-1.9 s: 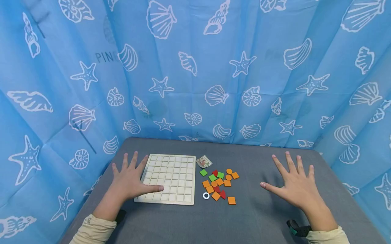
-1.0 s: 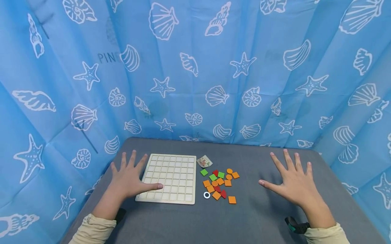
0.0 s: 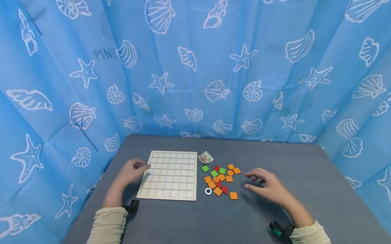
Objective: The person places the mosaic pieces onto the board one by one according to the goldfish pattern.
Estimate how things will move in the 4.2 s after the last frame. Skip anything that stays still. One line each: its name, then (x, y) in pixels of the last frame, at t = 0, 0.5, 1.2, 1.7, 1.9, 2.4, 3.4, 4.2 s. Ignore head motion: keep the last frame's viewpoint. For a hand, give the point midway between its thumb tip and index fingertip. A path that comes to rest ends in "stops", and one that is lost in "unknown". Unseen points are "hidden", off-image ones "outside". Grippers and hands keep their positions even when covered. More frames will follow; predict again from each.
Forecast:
right hand: (249, 181) (237, 191) (236, 191) (236, 188) (234, 183) (228, 172) (225, 171) (223, 167)

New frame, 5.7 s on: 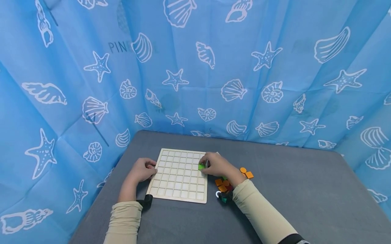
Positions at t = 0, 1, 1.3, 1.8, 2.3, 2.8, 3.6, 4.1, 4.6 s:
green square tile: (225, 176) (225, 176) (225, 176) (225, 176) (224, 176) (223, 175) (216, 168) (198, 163) (195, 166)
right hand: (204, 168) (223, 170) (228, 174) (227, 176) (226, 177) (225, 178) (218, 169) (200, 165) (196, 167)

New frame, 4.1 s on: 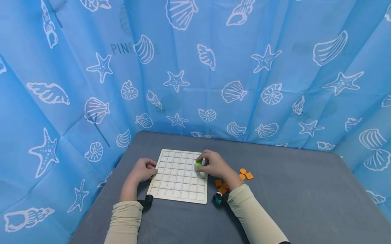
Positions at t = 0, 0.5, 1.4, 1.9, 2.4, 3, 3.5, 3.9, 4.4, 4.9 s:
green square tile: (216, 171) (216, 171) (216, 171) (216, 171) (216, 171) (216, 171) (218, 170) (215, 169) (202, 164) (196, 162)
right hand: (200, 165) (196, 168) (198, 167) (216, 167) (217, 172) (218, 173) (221, 172) (218, 170) (205, 164) (199, 162)

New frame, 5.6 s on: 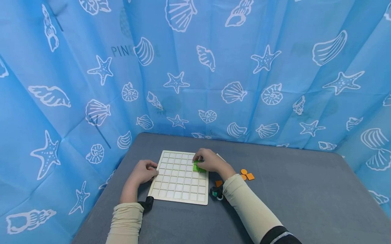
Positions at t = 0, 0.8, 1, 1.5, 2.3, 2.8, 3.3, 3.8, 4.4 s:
orange square tile: hidden (242, 184) (242, 184) (242, 184) (242, 185) (242, 186) (236, 182) (208, 175) (190, 173)
right hand: (199, 163) (215, 163) (227, 167) (253, 177) (246, 186) (245, 187) (239, 184) (211, 177) (193, 175)

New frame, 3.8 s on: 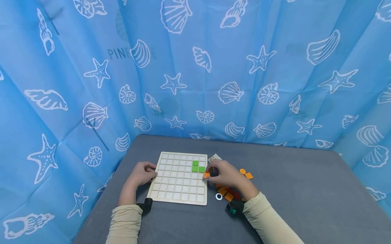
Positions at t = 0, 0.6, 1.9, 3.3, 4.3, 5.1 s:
orange square tile: (206, 176) (189, 174) stops
orange square tile: (246, 202) (246, 202) (246, 202) (246, 202) (246, 203) (224, 191)
right hand: (210, 177) (192, 176) (190, 177) (239, 186) (247, 204) (226, 193)

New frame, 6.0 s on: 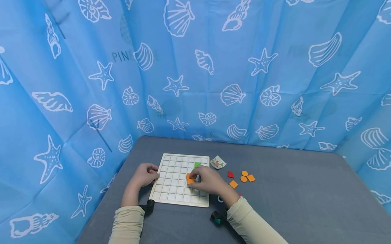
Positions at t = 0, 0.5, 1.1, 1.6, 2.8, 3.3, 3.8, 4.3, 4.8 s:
orange square tile: (251, 178) (251, 178) (251, 178) (251, 178) (251, 179) (252, 178) (250, 177) (228, 174) (201, 183)
right hand: (193, 183) (191, 184) (191, 184) (204, 177) (254, 180) (255, 180) (254, 180) (232, 177) (204, 185)

